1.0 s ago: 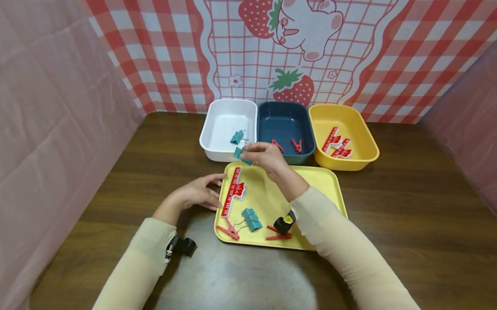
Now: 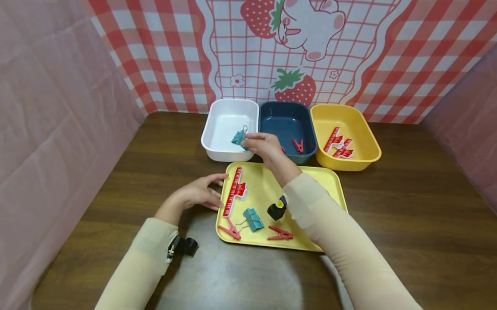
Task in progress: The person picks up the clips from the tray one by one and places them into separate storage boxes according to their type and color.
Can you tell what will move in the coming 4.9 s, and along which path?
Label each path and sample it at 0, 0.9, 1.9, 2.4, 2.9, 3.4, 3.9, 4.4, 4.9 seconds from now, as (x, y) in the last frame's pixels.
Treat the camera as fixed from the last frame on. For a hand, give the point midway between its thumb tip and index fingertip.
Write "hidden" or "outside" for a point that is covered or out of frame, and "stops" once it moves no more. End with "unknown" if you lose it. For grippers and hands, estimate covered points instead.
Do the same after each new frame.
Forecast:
right hand: (248, 140) (248, 133) (260, 137) (265, 144) (269, 156) (270, 172) (274, 190) (275, 216) (281, 236)

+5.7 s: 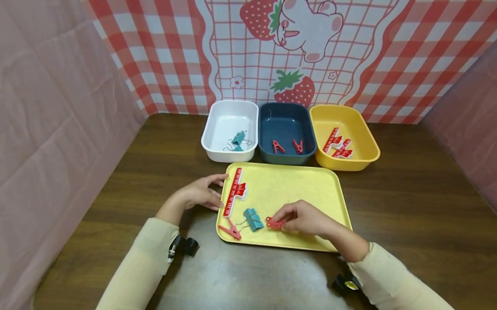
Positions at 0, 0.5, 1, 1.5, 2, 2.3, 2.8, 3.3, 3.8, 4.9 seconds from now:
red clothespin: (276, 224) (276, 214) (279, 200) (284, 187) (290, 170) (295, 161) (296, 152) (295, 144) (295, 138) (291, 148)
right hand: (282, 225) (281, 214) (283, 199) (286, 186) (293, 169) (298, 158) (300, 150) (298, 143) (298, 136) (301, 129)

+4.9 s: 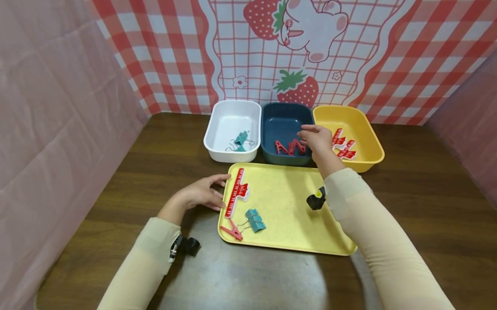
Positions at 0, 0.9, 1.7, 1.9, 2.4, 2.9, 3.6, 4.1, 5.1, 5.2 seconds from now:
right hand: (304, 130) (307, 133) (303, 144) (301, 148) (299, 156) (296, 165) (283, 182) (273, 196) (258, 221) (257, 222)

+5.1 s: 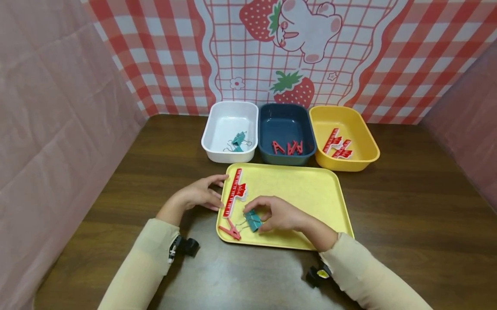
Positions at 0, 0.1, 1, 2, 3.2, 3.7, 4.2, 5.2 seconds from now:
teal binder clip: (253, 220) (253, 220) (252, 215) (257, 193) (260, 173) (259, 167) (256, 163) (250, 154)
right hand: (256, 221) (255, 221) (255, 214) (262, 192) (266, 172) (265, 166) (261, 163) (255, 153)

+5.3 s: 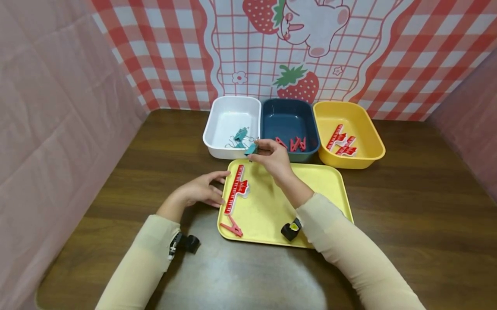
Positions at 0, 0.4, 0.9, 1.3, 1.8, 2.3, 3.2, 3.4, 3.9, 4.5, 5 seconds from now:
teal binder clip: (251, 150) (247, 147) (246, 141) (246, 137) (247, 133) (247, 130) (247, 143) stops
right hand: (256, 149) (252, 147) (250, 142) (250, 138) (249, 133) (248, 130) (250, 127) (251, 127) (253, 129) (255, 135) (251, 146)

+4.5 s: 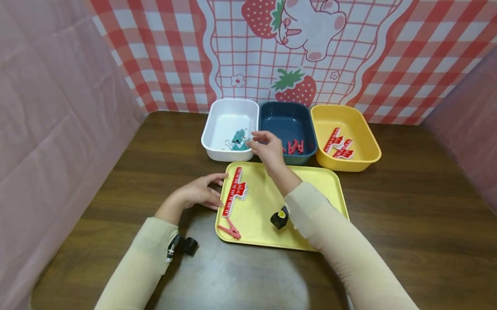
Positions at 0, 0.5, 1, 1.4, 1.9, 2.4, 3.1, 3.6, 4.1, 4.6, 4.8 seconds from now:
long red and white bag clip: (235, 191) (235, 191) (235, 191) (235, 191) (235, 191) (234, 191) (238, 189) (242, 188) (247, 189) (255, 188) (259, 187)
right hand: (254, 138) (249, 148) (251, 160) (252, 170) (245, 185) (242, 193) (245, 189) (248, 188) (254, 188) (263, 188) (267, 187)

